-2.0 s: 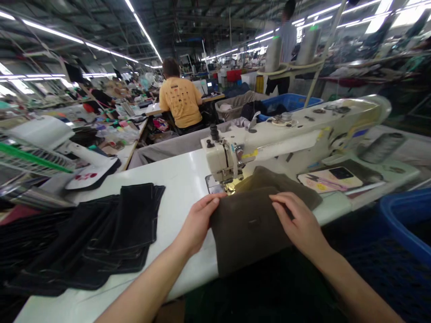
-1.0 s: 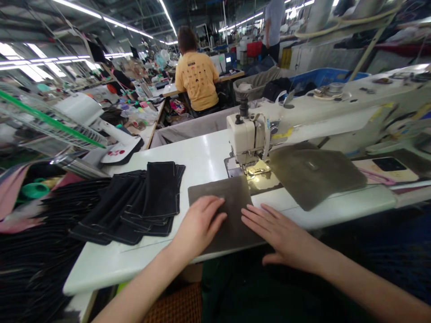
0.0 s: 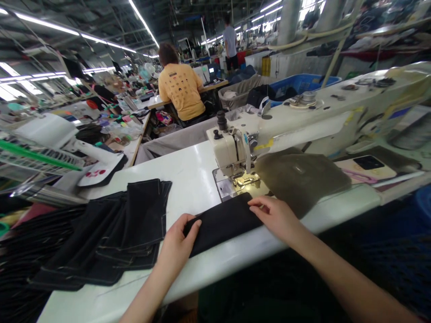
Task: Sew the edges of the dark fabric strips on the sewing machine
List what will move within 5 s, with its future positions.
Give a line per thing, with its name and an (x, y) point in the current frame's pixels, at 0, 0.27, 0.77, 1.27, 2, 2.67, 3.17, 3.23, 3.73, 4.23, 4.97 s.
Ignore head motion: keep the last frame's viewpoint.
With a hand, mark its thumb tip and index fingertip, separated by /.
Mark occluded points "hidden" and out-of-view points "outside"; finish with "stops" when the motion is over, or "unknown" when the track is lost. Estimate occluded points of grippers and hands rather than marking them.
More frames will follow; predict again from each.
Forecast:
black and olive fabric piece: (224, 223) (224, 223) (223, 223) (226, 225) (224, 219) (225, 190) (225, 200) (224, 200) (223, 199) (226, 192) (224, 192)
left hand: (200, 221)/(197, 228) (201, 220)/(198, 225) (201, 220)/(197, 224) (191, 227)/(190, 226) (200, 216)/(200, 220) (228, 179)/(228, 169) (219, 186)/(218, 178) (217, 187)/(216, 178) (217, 186)/(213, 178) (227, 180)/(228, 171) unknown
right hand: (253, 208)/(249, 208) (254, 208)/(248, 208) (253, 207)/(248, 207) (254, 209)/(252, 210) (250, 211)/(246, 208) (243, 210)/(239, 204) (245, 217)/(243, 215) (243, 216)/(244, 216) (242, 215)/(242, 211) stops

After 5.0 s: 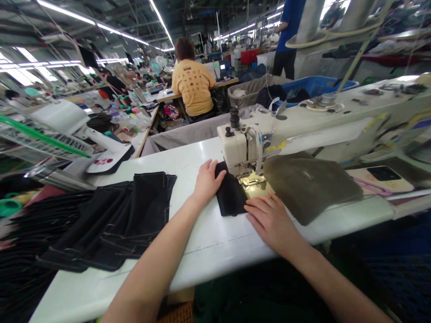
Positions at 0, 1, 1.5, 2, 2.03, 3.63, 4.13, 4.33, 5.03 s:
black and olive fabric piece: (229, 190) (219, 217) (226, 220) (223, 225) (222, 225) (225, 230) (226, 232) (228, 233) (230, 234)
right hand: (248, 214)/(243, 210) (251, 219)/(253, 206) (255, 210)/(257, 203) (257, 209)/(263, 196) (256, 211)/(265, 195) (255, 213)/(255, 215) (268, 203)/(269, 207) (269, 203)/(272, 209) (273, 204)/(277, 199)

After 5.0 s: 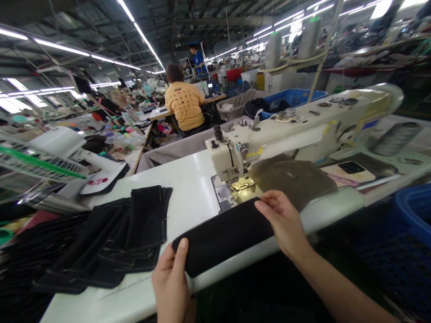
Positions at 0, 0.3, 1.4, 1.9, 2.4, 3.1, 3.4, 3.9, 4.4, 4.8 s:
black and olive fabric piece: (224, 234) (230, 236) (238, 234) (221, 232) (219, 211) (222, 197) (222, 192) (223, 193) (220, 191) (219, 188)
left hand: (185, 241)/(188, 240) (186, 241)/(194, 242) (196, 245)/(197, 239) (185, 224)/(186, 229) (204, 184)/(206, 186) (229, 199)/(227, 185) (226, 191)/(227, 182) (227, 192)/(226, 182) (229, 198)/(231, 195) (233, 212)/(237, 204)
right hand: (257, 202)/(262, 198) (258, 206)/(261, 201) (258, 206)/(262, 200) (253, 210)/(256, 213) (248, 217)/(249, 222) (245, 218)/(238, 214) (241, 212)/(235, 208) (242, 211)/(236, 208) (241, 211)/(235, 205) (240, 209)/(235, 203)

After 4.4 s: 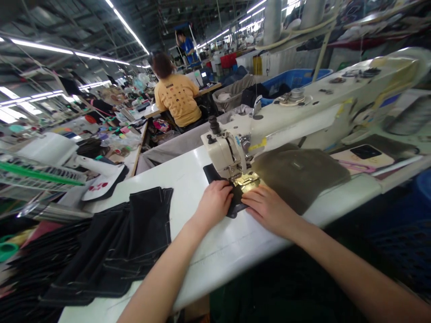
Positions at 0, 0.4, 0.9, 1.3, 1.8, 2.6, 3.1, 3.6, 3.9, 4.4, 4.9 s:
black and olive fabric piece: (222, 188) (220, 186) (216, 177) (211, 216) (211, 214) (207, 201) (203, 192) (203, 191) (220, 211) (210, 210) (209, 208)
left hand: (232, 196)/(234, 192) (238, 210)/(242, 202) (230, 195)/(235, 187) (230, 203)/(239, 198) (234, 202)/(240, 195) (236, 203)/(240, 196) (230, 191)/(233, 185) (216, 190)/(229, 185) (204, 203)/(200, 202) (238, 211)/(242, 205) (237, 205)/(241, 194)
right hand: (246, 209)/(240, 203) (245, 206)/(239, 200) (243, 204)/(237, 197) (242, 207)/(236, 200) (243, 206)/(239, 201) (242, 203)/(238, 198) (241, 201)/(237, 195) (243, 204)/(239, 197) (259, 209)/(244, 205) (255, 216)/(243, 218) (253, 206)/(243, 210)

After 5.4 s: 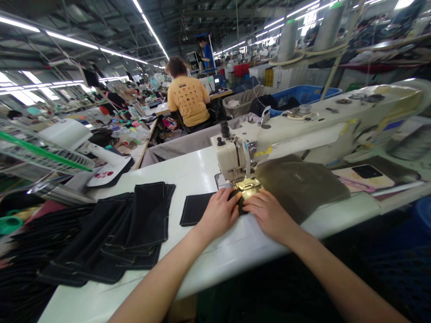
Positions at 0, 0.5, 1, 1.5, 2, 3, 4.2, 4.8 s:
black and olive fabric piece: (209, 207) (211, 205) (210, 195) (207, 189) (245, 238) (205, 200) (246, 236) (244, 233)
left hand: (237, 206)/(242, 197) (240, 223)/(247, 215) (235, 209)/(242, 204) (229, 195)/(237, 191) (237, 207)/(240, 200) (230, 200)/(231, 190) (231, 207)/(240, 198) (230, 206)/(240, 197)
right hand: (253, 210)/(242, 212) (254, 216)/(240, 213) (248, 203)/(238, 201) (248, 202)/(238, 199) (245, 210)/(239, 206) (240, 216)/(234, 209) (241, 219)/(238, 209) (242, 222)/(237, 209)

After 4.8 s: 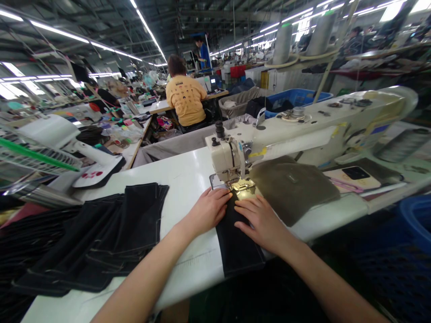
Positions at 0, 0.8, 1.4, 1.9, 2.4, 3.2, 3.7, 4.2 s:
black and olive fabric piece: (238, 235) (228, 211) (228, 206) (217, 215) (147, 211) (142, 211) stops
black and olive fabric piece: (294, 188) (294, 188) (294, 188) (294, 188) (295, 189) (258, 238) (219, 252) (220, 258)
olive fabric piece: hidden hidden hidden hidden hidden (277, 184) (283, 194) (283, 194)
left hand: (224, 207)/(235, 198) (225, 206)/(232, 195) (232, 208)/(229, 192) (208, 212)/(201, 215) (162, 198)/(155, 191) (230, 237)/(239, 227) (202, 272)/(208, 264) (192, 293)/(216, 266)
right hand: (236, 224)/(232, 211) (234, 214)/(231, 203) (250, 202)/(247, 198) (270, 202)/(274, 207) (275, 195)/(277, 203) (290, 201)/(285, 194) (251, 316)/(230, 242) (275, 263)/(259, 209)

